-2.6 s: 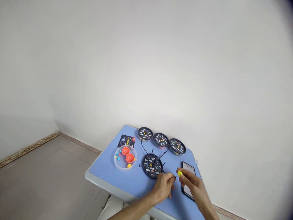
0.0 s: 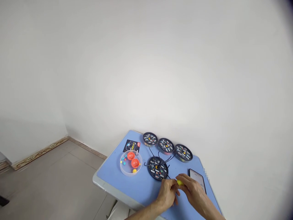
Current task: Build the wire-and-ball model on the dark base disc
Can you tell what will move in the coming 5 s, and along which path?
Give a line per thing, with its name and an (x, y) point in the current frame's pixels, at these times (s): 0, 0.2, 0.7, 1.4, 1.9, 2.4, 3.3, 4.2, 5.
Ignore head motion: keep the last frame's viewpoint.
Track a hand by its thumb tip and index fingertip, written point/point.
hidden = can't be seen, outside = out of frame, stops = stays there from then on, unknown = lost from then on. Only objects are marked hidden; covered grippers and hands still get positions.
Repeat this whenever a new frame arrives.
dark base disc with wire arms: (157, 168) (157, 168) (157, 168) (157, 168) (157, 168) (157, 168) (157, 168) (158, 167) (155, 178)
yellow ringed planet ball: (180, 182) (179, 181) (180, 182) (179, 182) (179, 182) (179, 182) (179, 182) (179, 182) (167, 205)
large orange-yellow ball: (135, 171) (135, 171) (135, 171) (135, 171) (135, 171) (134, 172) (133, 172) (193, 184) (190, 188)
clear round plastic container: (131, 163) (131, 163) (131, 163) (131, 163) (131, 163) (125, 170) (124, 172) (131, 170) (131, 170)
left hand: (181, 182)/(180, 193) (180, 181)/(180, 192) (180, 182)/(181, 189) (165, 195)/(169, 192) (125, 175)/(128, 176) (122, 184)/(128, 187) (121, 180)/(125, 184) (151, 184)/(160, 179) (146, 187)/(149, 191)
right hand: (179, 181)/(174, 185) (179, 181)/(175, 185) (179, 183)/(172, 176) (186, 192)/(183, 180) (138, 173)/(134, 176) (133, 176)/(131, 180) (137, 172)/(133, 173) (195, 181)/(192, 182) (191, 186)/(188, 185)

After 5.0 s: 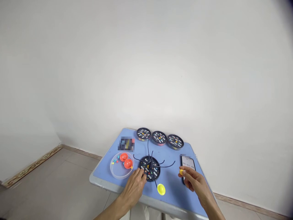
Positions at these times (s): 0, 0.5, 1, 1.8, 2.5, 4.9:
yellow ringed planet ball: (161, 189) (156, 193) (146, 191) (141, 183) stops
large orange-yellow ball: (181, 172) (187, 178) (187, 177) (185, 182) (177, 179) (174, 181)
left hand: (142, 178)/(146, 181) (141, 178)/(145, 181) (138, 175)/(141, 177) (168, 212)/(175, 198) (175, 184)/(178, 182) unknown
right hand: (181, 169)/(179, 169) (186, 173)/(184, 174) (187, 173)/(185, 174) (187, 179)/(182, 180) (179, 178)/(175, 176) (173, 180)/(170, 178)

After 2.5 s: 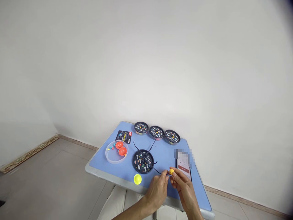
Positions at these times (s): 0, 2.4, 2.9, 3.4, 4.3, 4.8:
right hand: (173, 171)/(169, 169) (167, 172)/(164, 170) (171, 174)/(170, 165) (141, 165)/(139, 164) (122, 152)/(121, 157) (108, 151)/(109, 146)

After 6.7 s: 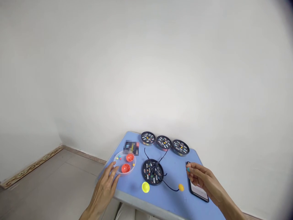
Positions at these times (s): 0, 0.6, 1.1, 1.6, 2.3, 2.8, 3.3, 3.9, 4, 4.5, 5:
small teal ball: (189, 169) (180, 157) (172, 148) (169, 148) stops
left hand: (117, 175)/(120, 166) (157, 143)/(157, 148) (169, 151)/(168, 150) (169, 151)/(168, 152) (170, 153)/(170, 154) (169, 153)/(170, 153) (172, 151)/(171, 153) (172, 154)/(170, 154) (173, 153)/(170, 154) (170, 151)/(169, 151) (159, 141)/(161, 142)
right hand: (189, 167)/(186, 168) (180, 156)/(178, 156) (171, 148)/(171, 147) (168, 147)/(168, 147) (169, 148)/(167, 148) (170, 148)/(165, 150) (170, 148)/(169, 153) (172, 149)/(168, 153) (173, 149)/(169, 153) (173, 149)/(168, 152) (169, 149)/(166, 152)

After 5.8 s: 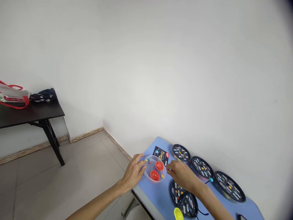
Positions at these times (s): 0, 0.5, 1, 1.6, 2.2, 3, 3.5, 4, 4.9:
dark base disc with wire arms: (184, 199) (184, 199) (184, 199) (184, 199) (184, 199) (184, 197) (192, 198) stops
yellow ringed planet ball: (179, 215) (179, 215) (179, 215) (179, 215) (179, 215) (178, 214) (183, 205) stops
small orange-yellow ball: (163, 177) (168, 167) (174, 156) (193, 167) (194, 169) (199, 174) (202, 171) (198, 168) (189, 164)
left hand: (145, 164)/(148, 164) (145, 169)/(148, 163) (145, 169)/(148, 163) (147, 171)/(148, 161) (173, 173)/(176, 165) (169, 190)/(176, 184) (178, 192)/(187, 185) (183, 168)/(186, 166) (187, 166)/(191, 172)
right hand: (170, 169)/(170, 178) (159, 175)/(160, 172) (175, 159)/(175, 161) (193, 165)/(191, 165) (194, 165)/(192, 166) (199, 171)/(198, 172) (200, 170)/(201, 171) (196, 166)/(196, 165) (188, 164)/(187, 165)

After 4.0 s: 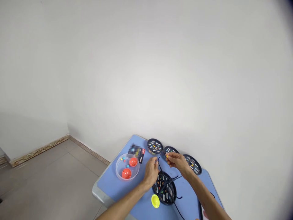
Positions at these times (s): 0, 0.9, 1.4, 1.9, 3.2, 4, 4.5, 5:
small orange-yellow ball: (167, 158) (160, 157) (159, 159) (159, 159) hidden (160, 157) stops
small blue ball: (127, 166) (127, 166) (127, 166) (127, 166) (127, 166) (154, 164) (176, 162) (195, 179)
left hand: (156, 162)/(159, 158) (159, 159)/(163, 163) (160, 159)/(162, 164) (161, 157)/(162, 165) unknown
right hand: (165, 157)/(166, 156) (159, 157)/(159, 158) (161, 157)/(159, 162) (163, 157)/(159, 162) (139, 159)/(137, 165) (127, 162)/(127, 165) (175, 163)/(173, 163) (198, 180)/(192, 176)

